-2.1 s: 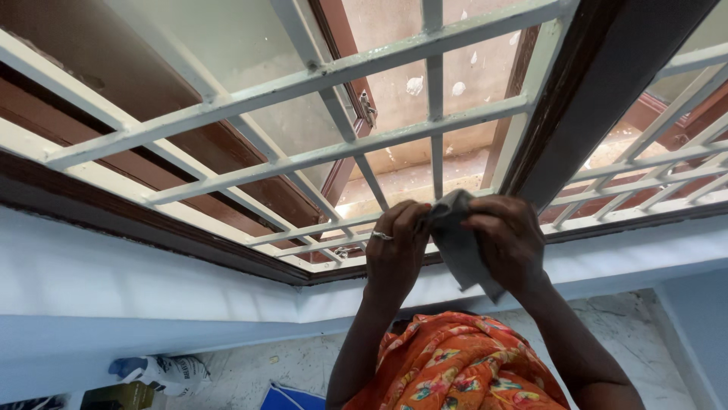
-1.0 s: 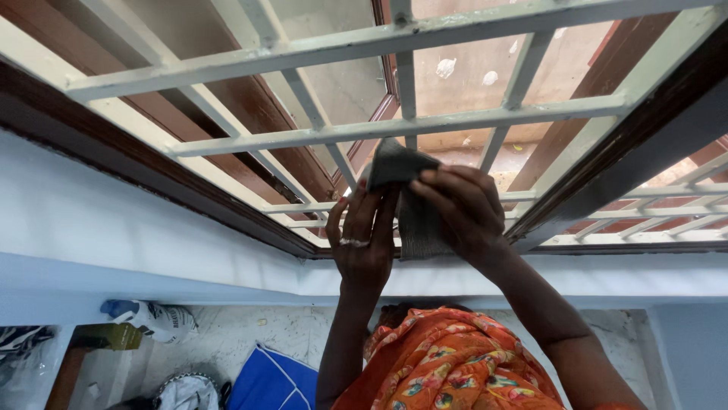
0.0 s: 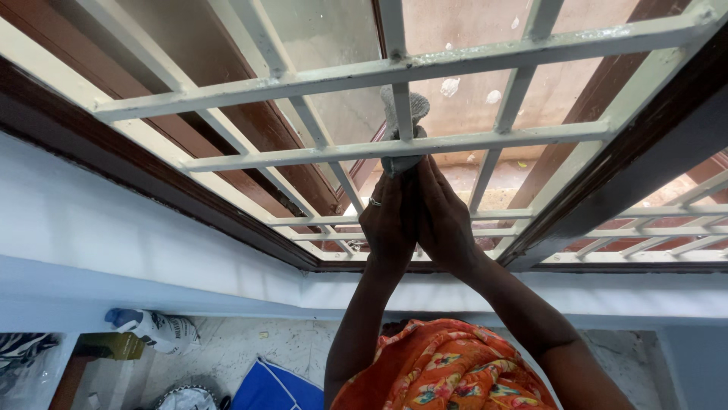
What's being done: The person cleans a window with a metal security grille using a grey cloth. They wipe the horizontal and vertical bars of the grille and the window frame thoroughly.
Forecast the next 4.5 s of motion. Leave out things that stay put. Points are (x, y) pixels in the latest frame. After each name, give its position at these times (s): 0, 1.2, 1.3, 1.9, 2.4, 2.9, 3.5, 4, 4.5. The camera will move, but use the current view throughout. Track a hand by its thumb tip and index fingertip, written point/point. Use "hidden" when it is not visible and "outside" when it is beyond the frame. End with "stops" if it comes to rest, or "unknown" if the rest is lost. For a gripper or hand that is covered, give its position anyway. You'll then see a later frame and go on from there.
grey cleaning cloth: (404, 142) (409, 181) (410, 181) (416, 178) (412, 190) (399, 216) (352, 270) (352, 213) (362, 204)
left hand: (411, 186)/(397, 162) (407, 162)/(398, 156) (410, 170)/(398, 170) (409, 180)/(398, 175) (409, 192)/(397, 190) (400, 232)/(386, 218) (335, 266)/(301, 263) (345, 215)/(320, 209) (358, 208)/(348, 185)
right hand: (413, 200)/(424, 155) (418, 184)/(425, 155) (418, 190)/(427, 166) (421, 193)/(430, 172) (416, 203)/(428, 185) (406, 232)/(417, 205) (387, 250)/(383, 238) (372, 227)/(378, 201) (372, 212)/(367, 193)

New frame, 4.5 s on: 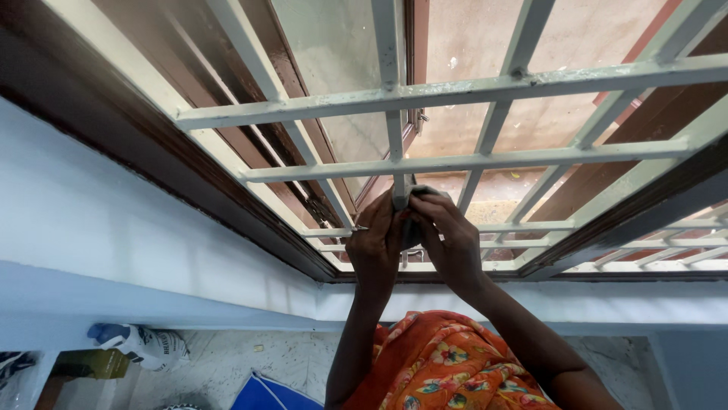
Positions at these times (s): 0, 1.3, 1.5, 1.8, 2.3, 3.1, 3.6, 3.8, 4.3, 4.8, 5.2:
grey cleaning cloth: (406, 208) (418, 215) (414, 202) (411, 192) (412, 223) (351, 205) (337, 185) (333, 178) (349, 213) (324, 195) (345, 213)
left hand: (401, 213)/(392, 190) (407, 210)/(403, 200) (402, 191)/(398, 180) (401, 180)/(396, 166) (399, 231)/(395, 219) (346, 233)/(336, 214) (318, 188)/(317, 177) (314, 181)/(312, 168) (336, 211)/(332, 203) (310, 182)/(307, 175) (334, 215)/(329, 212)
right hand: (416, 216)/(413, 197) (424, 215)/(432, 200) (422, 198)/(434, 182) (419, 188)/(432, 170) (415, 232)/(424, 223) (362, 236)/(356, 208) (338, 188)/(342, 164) (337, 178)/(340, 154) (358, 213)/(356, 198) (336, 183)/(339, 170) (352, 218)/(350, 206)

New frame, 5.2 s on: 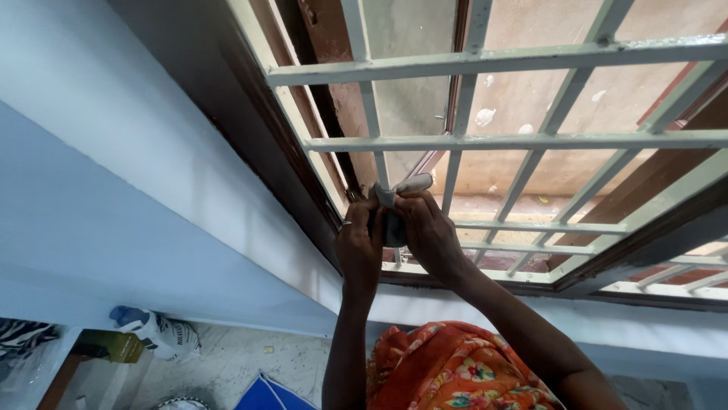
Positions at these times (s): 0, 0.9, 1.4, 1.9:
grey cleaning cloth: (392, 210) (428, 276) (485, 251) (472, 226)
left hand: (382, 210)/(377, 207) (416, 270)/(407, 256) (433, 269)/(430, 255) (441, 236)/(444, 223)
right hand: (399, 214)/(399, 203) (449, 259)/(444, 244) (520, 242)/(533, 226) (480, 249)/(476, 222)

